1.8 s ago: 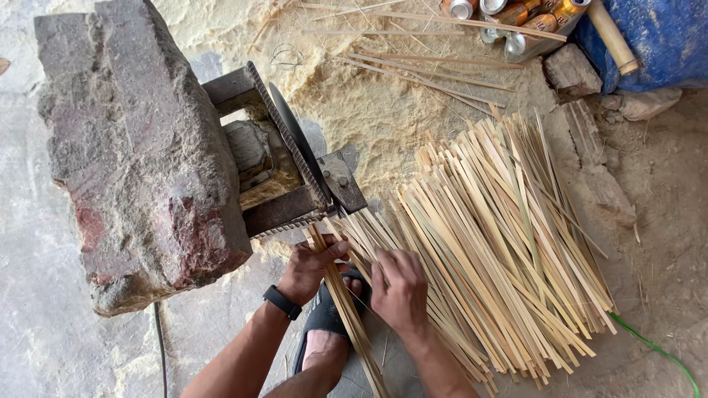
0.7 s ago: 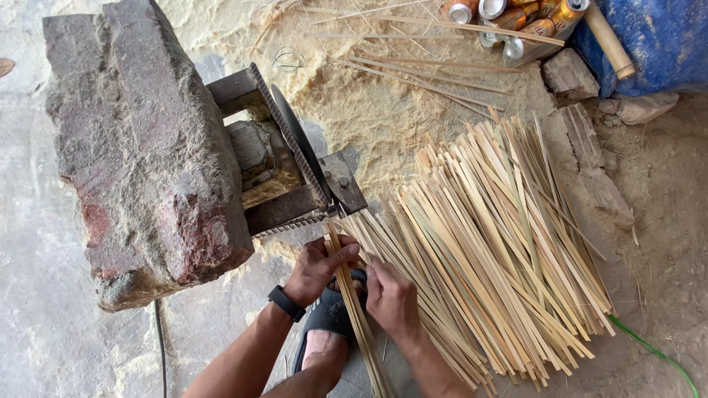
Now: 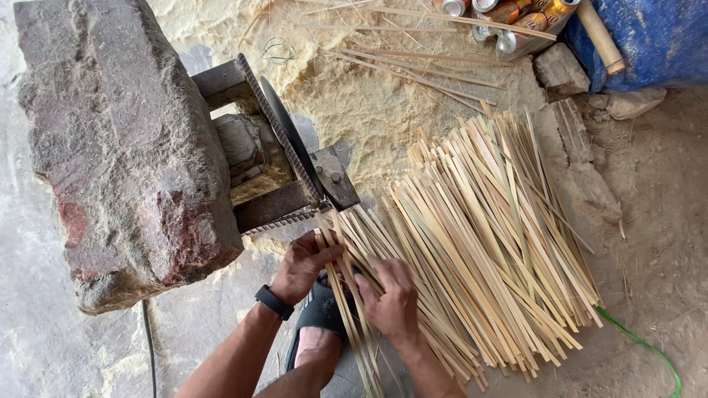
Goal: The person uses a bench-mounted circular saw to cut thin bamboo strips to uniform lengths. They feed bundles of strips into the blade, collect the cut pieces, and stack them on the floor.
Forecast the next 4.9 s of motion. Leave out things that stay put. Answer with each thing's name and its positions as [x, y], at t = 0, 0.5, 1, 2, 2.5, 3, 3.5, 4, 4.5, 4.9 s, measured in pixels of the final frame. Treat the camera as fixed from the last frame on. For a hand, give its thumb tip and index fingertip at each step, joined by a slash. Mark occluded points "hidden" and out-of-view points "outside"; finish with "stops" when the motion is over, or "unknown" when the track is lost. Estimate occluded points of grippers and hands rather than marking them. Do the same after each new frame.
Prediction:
handful of thin bamboo strips: [352, 310] [349, 311] [346, 312] [348, 308] [352, 307] [349, 310] [350, 313] [354, 314] [360, 310] [378, 260]
left hand: [341, 251]/[341, 246] [337, 259]/[341, 255] [339, 258]/[342, 259] [332, 239]/[341, 242] [342, 245]/[349, 233] [341, 239]/[344, 236] [341, 258]/[340, 235] [353, 239]/[354, 236] [344, 267]/[349, 266] [362, 237]/[367, 236]
right hand: [360, 275]/[372, 258] [386, 275]/[384, 273] [360, 279]/[355, 276] [356, 230]/[352, 235] [368, 251]/[367, 241] [371, 265]/[383, 248] [356, 232]/[356, 234] [370, 266]/[370, 256] [356, 235]/[357, 225] [381, 266]/[379, 259]

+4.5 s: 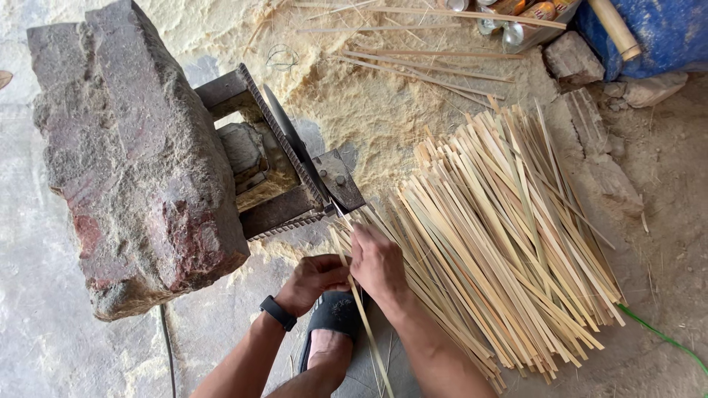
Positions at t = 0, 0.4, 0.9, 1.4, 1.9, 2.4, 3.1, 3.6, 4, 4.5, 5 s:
handful of thin bamboo strips: [362, 312] [379, 261] hidden hidden hidden hidden hidden hidden hidden hidden hidden
green plastic string: [667, 341] [667, 341] [667, 341] [667, 341] outside outside [17, 381] outside outside outside outside
left hand: [345, 269]/[350, 268] [362, 238]/[367, 237] [346, 242]/[348, 243] [403, 300]/[400, 292] [404, 304]/[401, 291] [451, 360]/[453, 331] unknown
right hand: [355, 236]/[356, 226] [382, 267]/[380, 260] [382, 267]/[379, 254] [543, 319]/[538, 324] [618, 334]/[644, 318] outside unknown

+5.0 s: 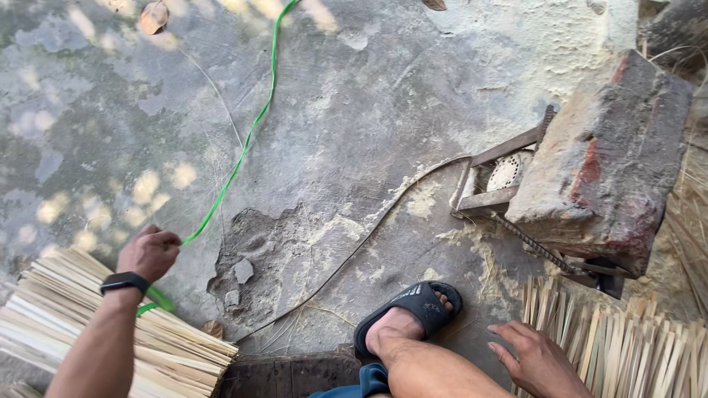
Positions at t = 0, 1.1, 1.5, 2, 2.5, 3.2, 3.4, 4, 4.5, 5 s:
green plastic string: [243, 155] [256, 156] [334, 142] hidden hidden hidden hidden hidden hidden hidden
bundle of cut bamboo strips: hidden hidden hidden [454, 312] [454, 312] outside outside outside outside outside
left hand: [174, 246]/[179, 243] [248, 165]/[252, 152] [311, 160]/[304, 129] [476, 319]/[486, 296] outside outside outside outside outside outside

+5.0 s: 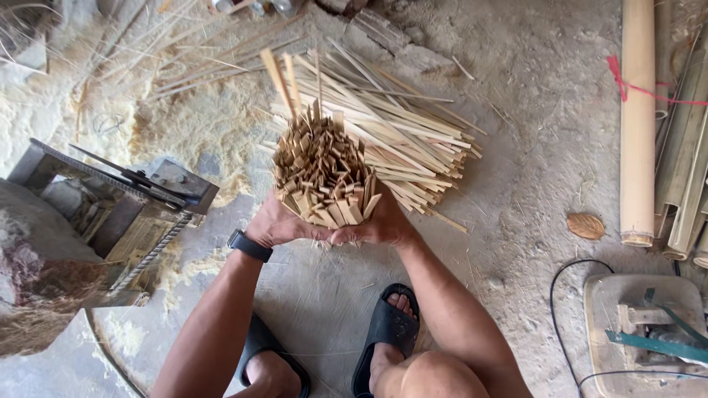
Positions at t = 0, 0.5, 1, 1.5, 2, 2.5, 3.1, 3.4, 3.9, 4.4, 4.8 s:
bundle of cut bamboo strips: [323, 182] [318, 199] [362, 177] [546, 227] [522, 236] [536, 235] stops
bundle of cut bamboo strips: [398, 166] [398, 166] [398, 166] [398, 166] [398, 166] [398, 166] [398, 166] [398, 166] [398, 166] [398, 166] [388, 103]
pair of thin bamboo strips: hidden hidden hidden [477, 260] [477, 260] [457, 249] [432, 234] [406, 121] [513, 242] [510, 224] [510, 224]
left hand: [331, 238]/[320, 164] [326, 243]/[322, 191] [379, 221]/[375, 175] [568, 186]/[567, 190] [529, 227]/[497, 206] [447, 284]/[455, 268] [378, 237]/[387, 233] [361, 177]/[371, 175] [439, 270]/[434, 244] [396, 140]/[405, 79] [383, 158]/[400, 116]
right hand: [339, 243]/[340, 167] [325, 246]/[340, 176] [366, 233]/[365, 192] [556, 231]/[547, 203] [533, 227]/[572, 229] [517, 312]/[553, 318] [498, 263]/[536, 236] [502, 240]/[499, 234] [520, 262]/[528, 252] [392, 172]/[381, 183] [405, 152]/[392, 166]

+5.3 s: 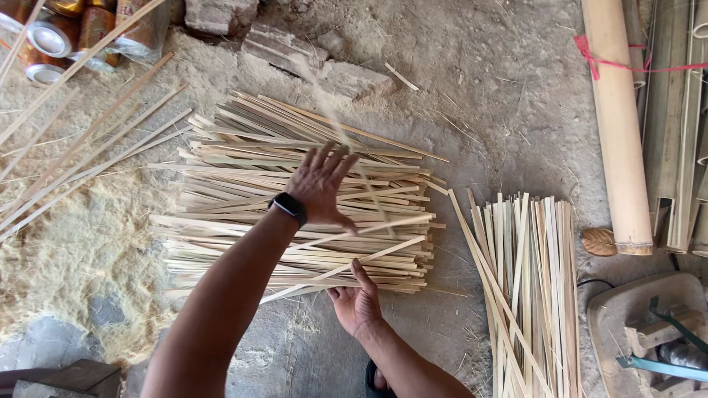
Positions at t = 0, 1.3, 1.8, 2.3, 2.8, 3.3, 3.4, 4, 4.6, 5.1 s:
bundle of cut bamboo strips: [301, 252] [327, 265] [414, 267] outside outside [245, 350] [275, 291] [432, 271] [482, 245] [491, 260]
left hand: [352, 242]/[348, 171] [359, 295]/[355, 222] [380, 329]/[380, 230] outside outside outside/[275, 352] outside/[294, 342] [478, 245]/[458, 226] [476, 313]/[435, 259] [414, 385]/[401, 361]
right hand: [355, 267]/[342, 260] [380, 282]/[373, 260] [428, 333]/[423, 270] outside outside outside/[294, 359] outside/[316, 352] [463, 244]/[448, 241] [483, 241]/[515, 242] [404, 322]/[420, 315]

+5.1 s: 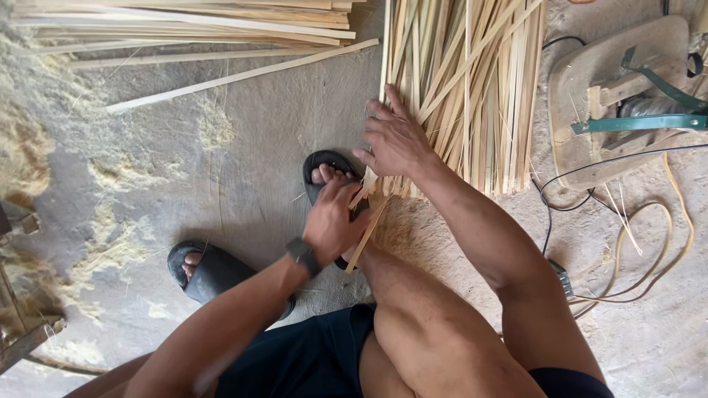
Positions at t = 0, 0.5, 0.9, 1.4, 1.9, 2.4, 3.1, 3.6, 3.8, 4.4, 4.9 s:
bundle of cut bamboo strips: [442, 83] [422, 90] stops
loose bundle of cut bamboo strips: [194, 22] [194, 22] [194, 22] [194, 22] [194, 22] outside outside outside outside outside hidden
single thin bamboo strip: [368, 230] [363, 247] [141, 187] hidden hidden hidden hidden hidden hidden hidden hidden
left hand: [372, 212]/[356, 196] [329, 296]/[320, 310] [107, 307]/[105, 316] [406, 184]/[398, 186] [268, 120]/[271, 127] [241, 67]/[243, 75] outside [242, 7]/outside [240, 15]/outside outside [243, 368]/[123, 237]
right hand: [353, 156]/[371, 149] [365, 177]/[378, 167] [382, 185]/[382, 167] [414, 152]/[428, 154] [436, 123]/[464, 98] outside [270, 36]/[264, 61] outside outside outside outside/[140, 201]

